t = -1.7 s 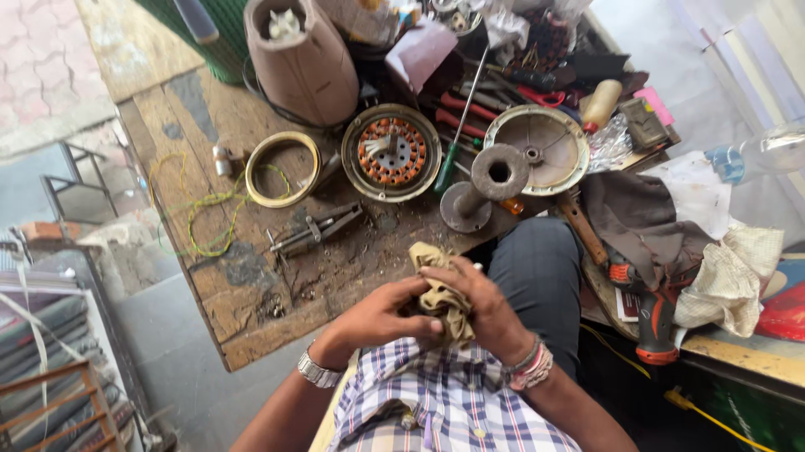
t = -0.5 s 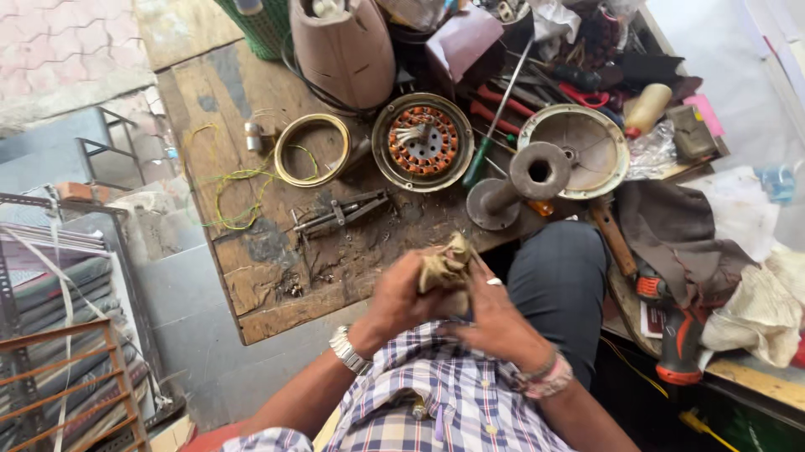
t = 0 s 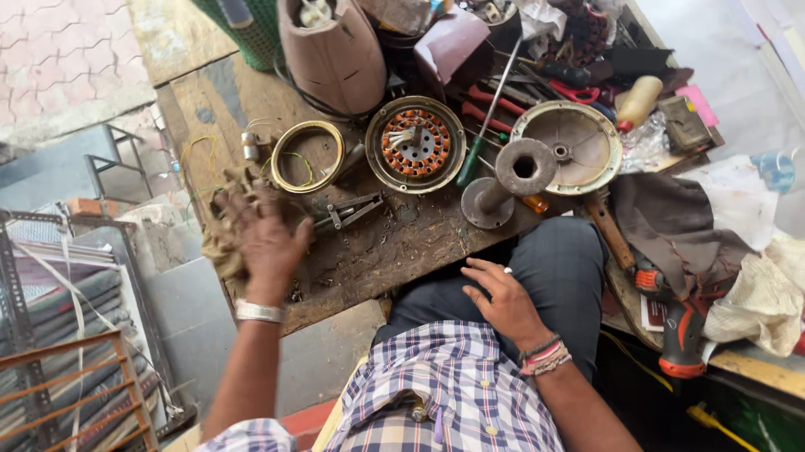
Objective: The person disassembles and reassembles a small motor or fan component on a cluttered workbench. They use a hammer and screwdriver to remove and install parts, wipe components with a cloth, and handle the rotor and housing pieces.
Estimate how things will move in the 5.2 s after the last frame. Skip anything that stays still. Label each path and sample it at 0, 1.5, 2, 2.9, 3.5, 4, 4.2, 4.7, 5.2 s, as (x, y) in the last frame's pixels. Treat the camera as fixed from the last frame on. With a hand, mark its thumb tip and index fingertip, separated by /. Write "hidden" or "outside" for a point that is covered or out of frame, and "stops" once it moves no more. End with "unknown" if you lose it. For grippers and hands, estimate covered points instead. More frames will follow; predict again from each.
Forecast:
olive-brown cloth rag: (231, 229) (246, 164) stops
flanged metal pipe stand: (502, 188) (504, 181) (416, 223) (185, 246) (186, 170) (199, 168) stops
metal bearing puller: (340, 215) (340, 215) (340, 215) (340, 215) (340, 215) (340, 215) (340, 215) (340, 215) (312, 228)
left hand: (311, 218)/(261, 178) (516, 209)/(505, 163) (445, 213)/(428, 219) (196, 222)/(176, 228) (203, 148)/(197, 160) (254, 205)/(233, 206) (317, 277)/(319, 264) (345, 263)/(339, 256) (379, 228)/(378, 222)

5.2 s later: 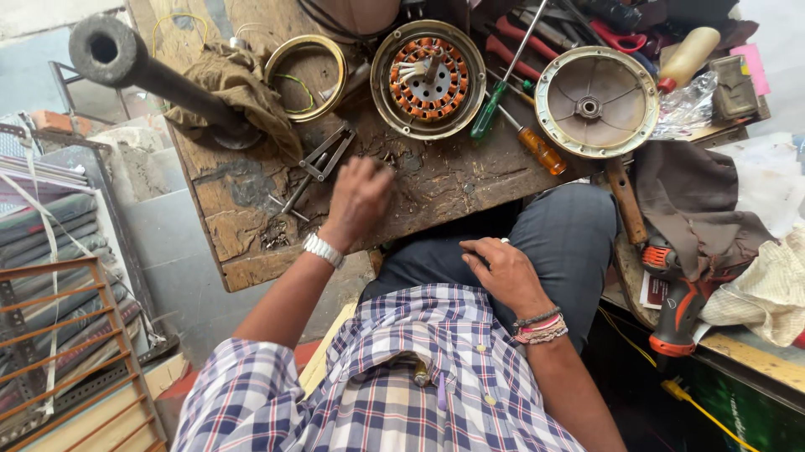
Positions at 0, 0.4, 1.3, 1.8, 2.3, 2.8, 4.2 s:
metal bearing puller: (314, 168) (336, 161) stops
copper-wound stator with shaft: (428, 80) (428, 80) (440, 90) (445, 137) (446, 142) (452, 133) (447, 165)
round metal fan housing: (428, 80) (428, 80) (433, 87) (438, 135) (439, 140) (446, 132) (438, 164)
wooden-handled ball-peen hammer: (625, 201) (625, 201) (625, 201) (627, 186) (635, 216) (592, 234) (540, 217)
left hand: (385, 177)/(385, 169) (391, 172)/(404, 161) (477, 31)/(453, 53) (482, 85)/(461, 111) (478, 98)/(458, 127) (487, 105)/(484, 117) (482, 129)/(463, 146)
right hand: (467, 255)/(465, 242) (468, 256)/(467, 243) (470, 250)/(470, 237) (616, 198)/(634, 179) (613, 239)/(617, 232) (540, 256)/(553, 237) (529, 225)/(554, 205)

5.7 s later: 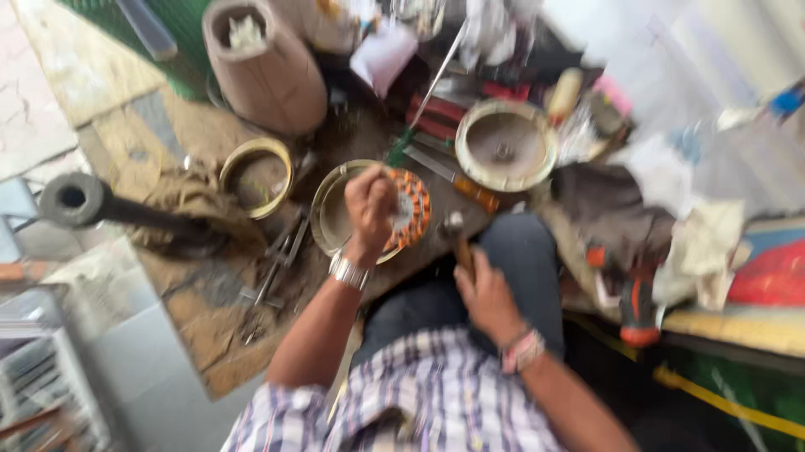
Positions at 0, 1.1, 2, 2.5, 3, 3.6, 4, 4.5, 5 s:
copper-wound stator with shaft: (396, 208) (309, 206) (300, 217) (360, 226) (412, 212) (424, 206) (425, 207) (422, 211) (418, 214)
round metal fan housing: (356, 211) (351, 198) (382, 157) (469, 68) (468, 78) stops
wooden-handled ball-peen hammer: (462, 246) (621, 224) (596, 221) stops
left hand: (392, 168)/(395, 175) (155, 226)/(217, 224) (148, 232)/(208, 231) (224, 209)/(275, 224) (298, 157)/(336, 188) (399, 155)/(403, 156) (400, 161)/(405, 160) (395, 166)/(399, 164) (367, 154)/(377, 154)
right hand: (463, 256)/(473, 235) (606, 255)/(624, 222) (422, 186)/(418, 185) (479, 115)/(482, 109) (442, 212)/(424, 171) (470, 181)/(411, 188) (469, 185)/(418, 186) (464, 184)/(415, 190) (459, 185)/(408, 197)

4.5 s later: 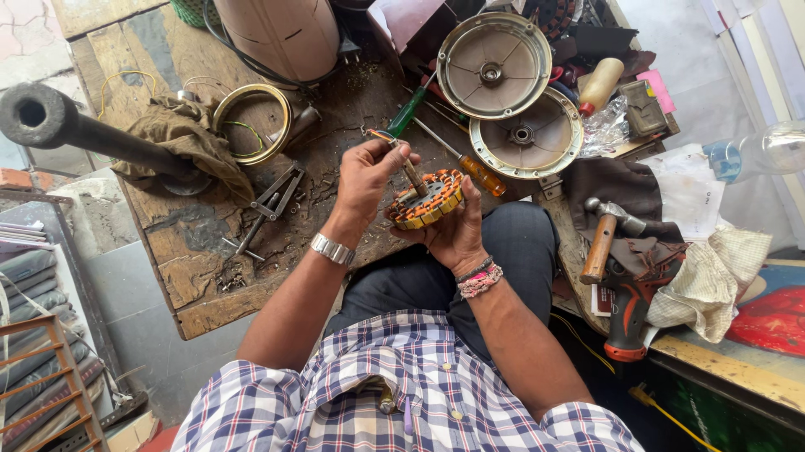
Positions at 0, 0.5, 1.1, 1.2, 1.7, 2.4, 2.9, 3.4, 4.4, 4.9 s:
copper-wound stator with shaft: (425, 200) (420, 202) (392, 188) (392, 183) (400, 176) stops
left hand: (404, 149)/(408, 147) (376, 132)/(386, 133) (403, 159)/(396, 149) (402, 154)/(395, 147) (412, 157)/(400, 149) (413, 163)/(409, 154) (418, 170)/(407, 163) (407, 179)/(405, 157) (408, 181)/(405, 148) (386, 197)/(379, 187)
right hand: (473, 178)/(421, 177) (468, 179)/(412, 183) (456, 178)/(455, 168) (448, 181)/(453, 172) (404, 195)/(411, 174) (404, 196)/(411, 177) (409, 191)/(415, 174) (407, 195)/(412, 172) (417, 194)/(418, 175) (417, 195)/(420, 176)

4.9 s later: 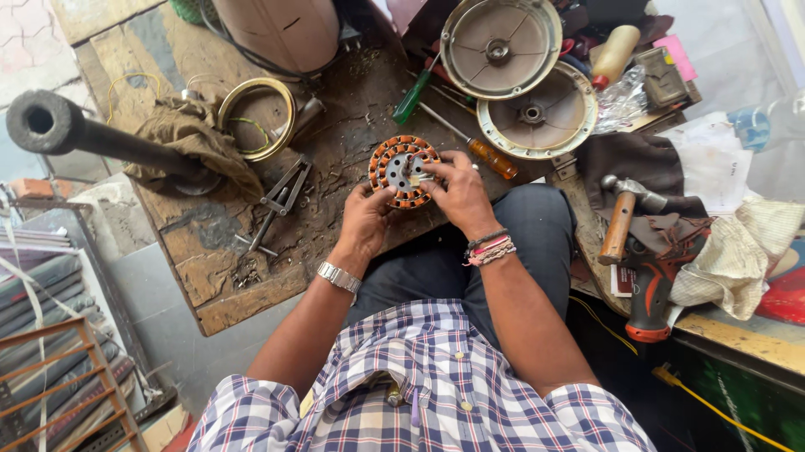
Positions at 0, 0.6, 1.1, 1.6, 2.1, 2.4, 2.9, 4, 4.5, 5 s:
copper-wound stator with shaft: (405, 171) (407, 168) (401, 158) (407, 154) (422, 148) (421, 151) (416, 152) (411, 152) (430, 148) (438, 145)
left hand: (392, 189)/(384, 179) (401, 191)/(387, 177) (401, 180)/(384, 158) (396, 163)/(398, 151) (412, 164)/(409, 165) (411, 166)/(411, 168) (409, 168)/(409, 169) (425, 177)/(407, 174) (419, 164)/(420, 167) (428, 160)/(427, 162)
right hand: (422, 185)/(425, 166) (423, 186)/(423, 169) (412, 181)/(417, 163) (423, 171)/(420, 167) (442, 157)/(430, 160) (436, 164)/(430, 160) (425, 165)/(425, 161) (424, 172)/(422, 165) (441, 164)/(434, 161) (451, 161)/(441, 157)

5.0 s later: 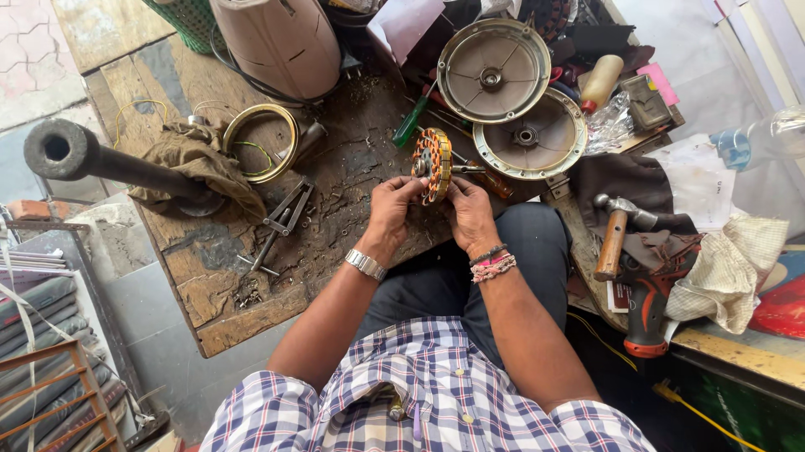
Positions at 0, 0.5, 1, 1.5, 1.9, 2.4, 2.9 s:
copper-wound stator with shaft: (433, 166) (433, 166) (433, 167) (434, 168) (435, 158) (416, 167) (399, 170)
left hand: (424, 180)/(422, 182) (426, 180)/(427, 178) (422, 185)/(422, 184) (426, 178)/(427, 181) (454, 160)/(431, 135) (427, 167)/(412, 137) (399, 174)/(380, 147)
right hand: (445, 181)/(436, 177) (447, 182)/(437, 178) (446, 181)/(436, 178) (449, 181)/(440, 178) (448, 180)/(436, 177) (431, 182)/(424, 180) (426, 185)/(420, 178)

